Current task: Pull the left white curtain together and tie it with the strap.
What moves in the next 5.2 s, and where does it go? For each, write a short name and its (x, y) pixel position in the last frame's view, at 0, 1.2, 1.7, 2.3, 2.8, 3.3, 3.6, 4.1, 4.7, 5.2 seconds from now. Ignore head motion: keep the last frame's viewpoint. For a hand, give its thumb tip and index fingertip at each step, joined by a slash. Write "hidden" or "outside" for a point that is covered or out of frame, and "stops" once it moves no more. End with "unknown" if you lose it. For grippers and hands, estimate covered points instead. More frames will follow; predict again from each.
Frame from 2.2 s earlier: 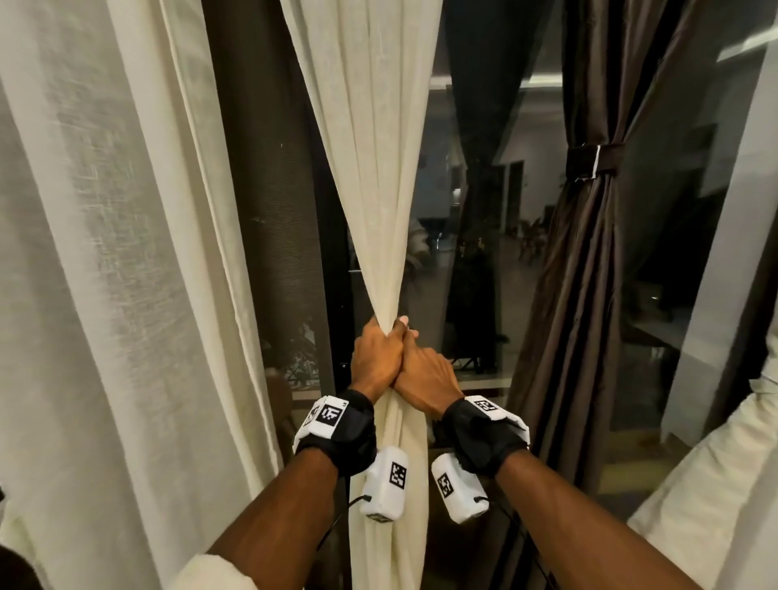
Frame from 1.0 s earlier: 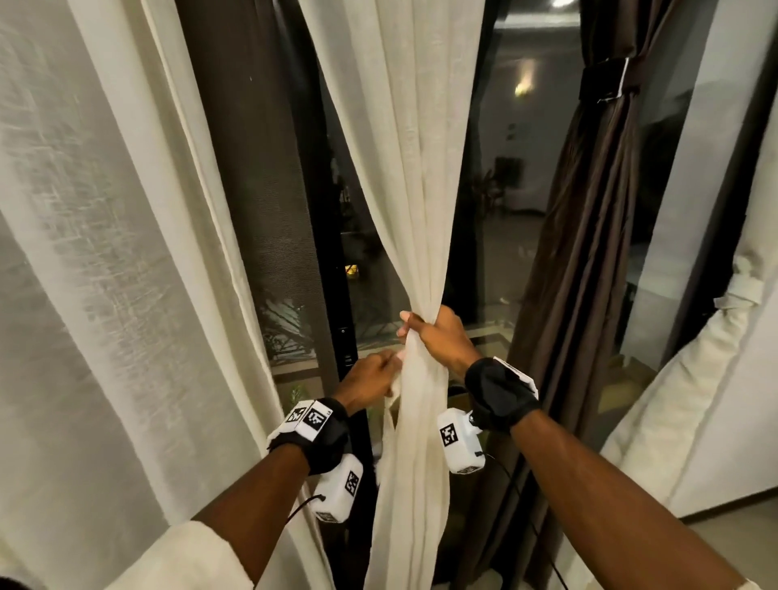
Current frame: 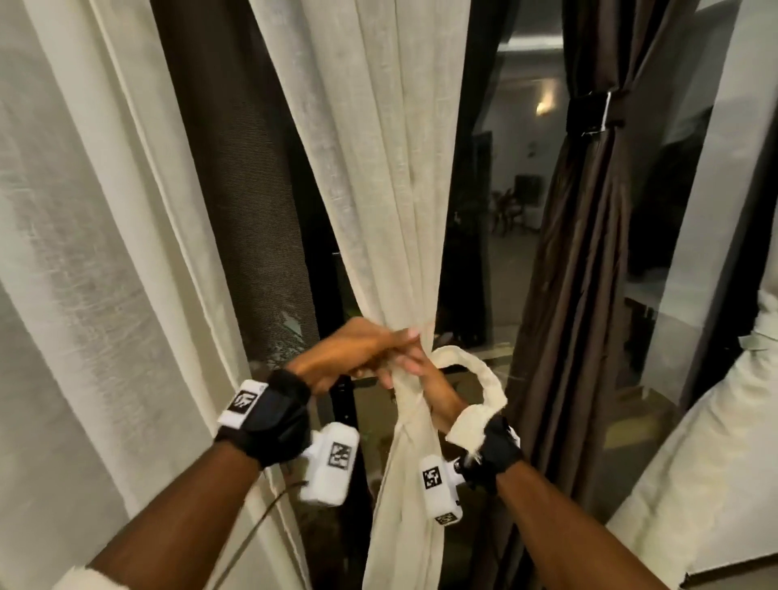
white sheer curtain: (399, 274) (414, 290) (397, 289) (391, 290) (381, 294) (396, 293) (398, 291) (402, 292) (406, 298) (403, 300)
white fabric strap: (474, 367) (375, 353) (360, 359) (414, 358) (406, 376) (408, 371) (407, 370) (411, 373) (414, 369) (414, 366)
left hand: (414, 330)/(413, 354) (363, 345)/(371, 348) (345, 324)/(342, 363) (396, 338)/(408, 348) (408, 386)/(394, 367) (408, 389)/(412, 385) (405, 390)/(413, 388) (407, 390)/(407, 390) (407, 381)/(400, 367) (403, 388)/(401, 379)
right hand: (405, 332)/(388, 356) (426, 354)/(404, 376) (396, 353)/(405, 344) (390, 364)/(392, 347) (422, 366)/(424, 375) (426, 369)/(420, 368) (412, 376)/(408, 378) (412, 385)/(408, 388) (423, 339)/(406, 359) (398, 377)/(408, 367)

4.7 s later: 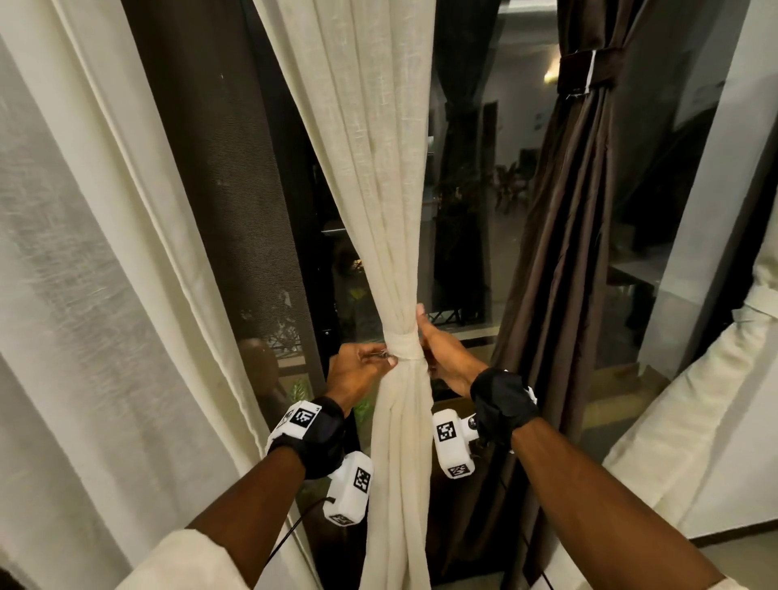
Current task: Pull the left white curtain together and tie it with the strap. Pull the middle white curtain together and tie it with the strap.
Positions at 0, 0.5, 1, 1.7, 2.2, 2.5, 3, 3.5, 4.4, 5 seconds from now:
white sheer curtain: (394, 274) (391, 276) (376, 276) (375, 290) stops
white sheer curtain: (109, 298) (109, 298) (109, 298) outside outside outside outside outside outside outside
white fabric strap: (402, 347) (403, 343) (377, 339) stops
left hand: (394, 359)/(389, 344) (391, 365)/(390, 356) (356, 348)/(343, 342) (167, 365)/(162, 369) (174, 399)/(180, 414) (190, 406)/(189, 419) (102, 381)/(36, 377) (140, 407)/(150, 413) (51, 386)/(58, 395) (83, 453)/(117, 417)
right hand: (410, 316)/(394, 336) (386, 355)/(397, 345) (374, 327)/(388, 317) (232, 346)/(245, 334) (202, 385)/(213, 366) (135, 377)/(173, 403) (185, 397)/(194, 374) (70, 390)/(136, 427) (151, 395)/(157, 391) (63, 395)/(105, 394)

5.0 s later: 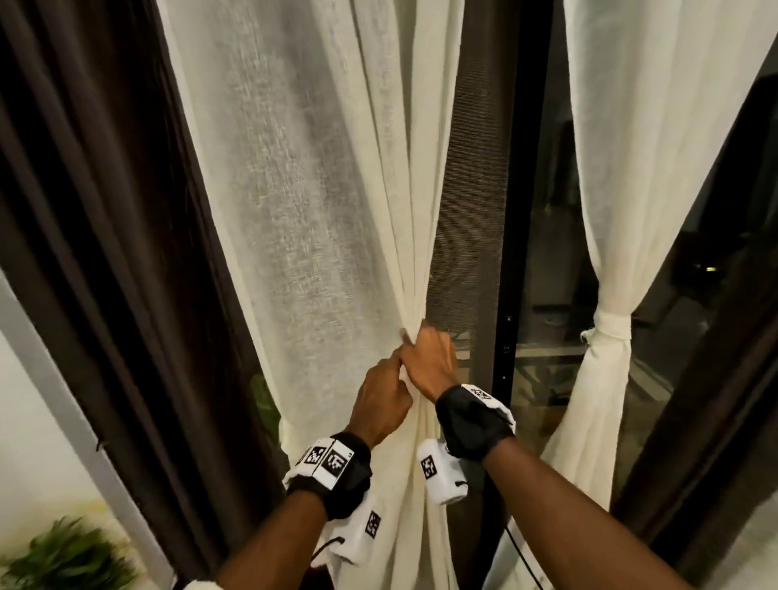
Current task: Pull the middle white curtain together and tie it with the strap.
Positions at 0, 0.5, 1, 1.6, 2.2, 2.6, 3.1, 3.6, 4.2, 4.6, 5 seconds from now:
white sheer curtain: (346, 280) (348, 287) (349, 290) (367, 305) (390, 318) (382, 327) (380, 323) (378, 320) (386, 334) (392, 340) (386, 337)
white fabric strap: (289, 444) hidden hidden hidden (428, 487) (417, 493) (430, 479) (423, 469) (401, 424) (360, 423) (439, 421)
left hand: (397, 382)/(415, 358) (305, 306)/(218, 309) (361, 380)/(368, 389) (367, 385)/(348, 361) (421, 365)/(404, 368) (404, 384)/(400, 392) (405, 392)/(394, 397) (399, 385)/(395, 399) (420, 395)/(410, 396) (352, 418)/(329, 431) (425, 341)/(425, 366)
right hand: (394, 334)/(407, 339) (417, 355)/(413, 344) (353, 355)/(354, 348) (388, 384)/(382, 381) (401, 407)/(407, 409) (385, 434)/(401, 416) (398, 445)/(414, 426) (406, 412)/(412, 411) (371, 435)/(380, 403) (384, 428)/(388, 405) unknown

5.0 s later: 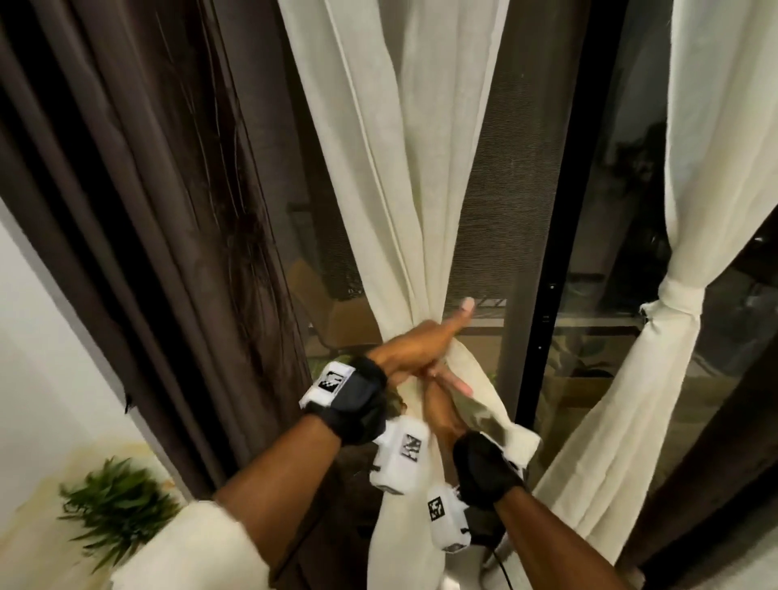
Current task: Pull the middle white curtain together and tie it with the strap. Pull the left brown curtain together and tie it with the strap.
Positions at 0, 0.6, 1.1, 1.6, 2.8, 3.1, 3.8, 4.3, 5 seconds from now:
white sheer curtain: (427, 301) (417, 295) (440, 303) (432, 300) (440, 290) (420, 292) (418, 299) (419, 302) (424, 308)
white fabric strap: (481, 389) (380, 390) (400, 378) (397, 340) (457, 377) (435, 350) (429, 363) (422, 365) (427, 361)
left hand: (477, 306)/(470, 333) (417, 373)/(420, 369) (393, 374)/(374, 356) (407, 344)/(410, 352) (427, 352)/(442, 358) (454, 375)/(430, 346) (436, 391)/(426, 361) (437, 382)/(428, 357) (446, 388)/(428, 370)

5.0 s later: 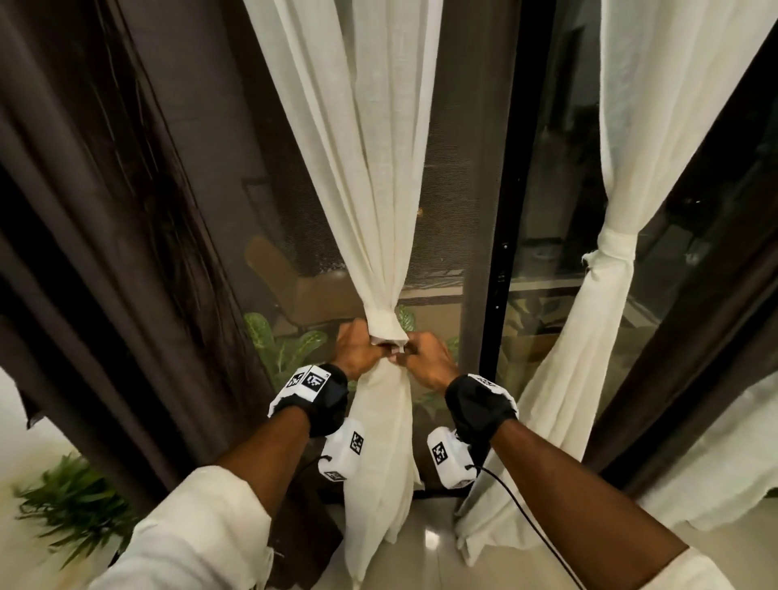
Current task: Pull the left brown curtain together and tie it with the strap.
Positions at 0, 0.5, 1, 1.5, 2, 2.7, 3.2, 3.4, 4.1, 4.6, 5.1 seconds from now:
white sheer curtain: (378, 274) (377, 266) (370, 243) stops
dark brown curtain: (122, 292) (122, 292) (122, 292) (153, 251) (141, 246) (147, 231) (145, 241) (130, 242) (172, 256) (168, 245) (183, 231)
white fabric strap: (385, 326) (380, 309) (377, 295) stops
left hand: (403, 350)/(385, 335) (363, 349)/(350, 315) (149, 302)/(119, 298) (131, 290)/(85, 283) (125, 305)/(128, 307) (86, 296)/(87, 304) (44, 304)/(22, 287) (13, 282)/outside (92, 346)/(111, 336) (77, 279)/(77, 286) (97, 302)/(107, 289)
right hand: (389, 358)/(394, 354) (376, 332)/(385, 318) (185, 294)/(214, 312) (189, 290)/(205, 290) (121, 296)/(147, 309) (126, 297)/(149, 288) (128, 297)/(145, 290) (118, 301)/(131, 295) (52, 294)/(109, 302) (62, 338)/(104, 315) (56, 259)/(83, 250)

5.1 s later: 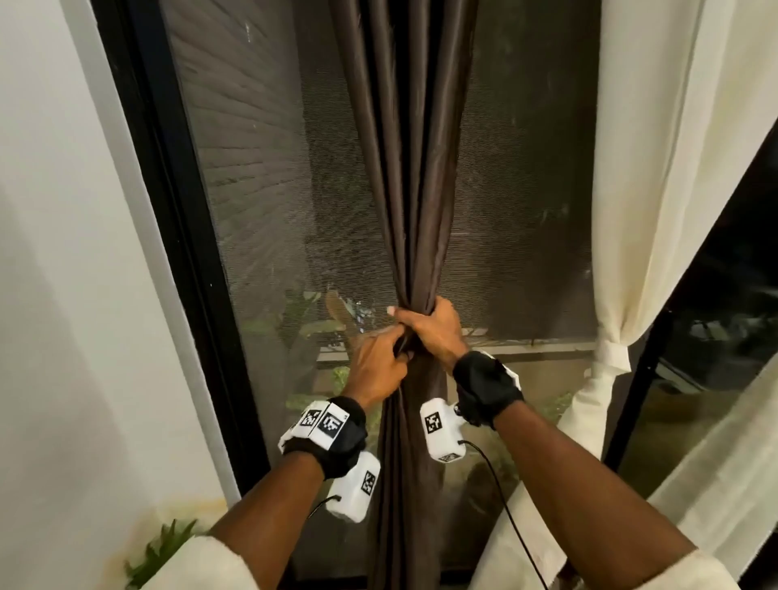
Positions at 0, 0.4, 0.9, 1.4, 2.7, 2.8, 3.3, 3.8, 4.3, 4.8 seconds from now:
dark brown curtain: (418, 286) (420, 312) (414, 341) (409, 355) (399, 351) (399, 351) (396, 343) (389, 341) (387, 343) (401, 347)
brown fabric strap: hidden hidden (392, 428) (387, 423) (371, 432) (359, 430) (357, 375) (352, 373) (367, 390) (378, 431)
left hand: (411, 351)/(412, 339) (413, 405)/(406, 387) (392, 451)/(389, 449) (398, 422)/(387, 444) (374, 407)/(366, 417) (367, 393)/(370, 404) (365, 377)/(360, 365) (358, 369)/(359, 372) (372, 362)/(387, 366) (392, 408)/(392, 401)
right hand: (388, 310)/(402, 302) (394, 354)/(403, 356) (383, 381)/(390, 387) (389, 374)/(387, 373) (387, 378)/(388, 368) (390, 377)/(390, 368) (368, 390)/(379, 367) (362, 385)/(373, 361) (373, 383)/(387, 378) (373, 393)/(401, 373)

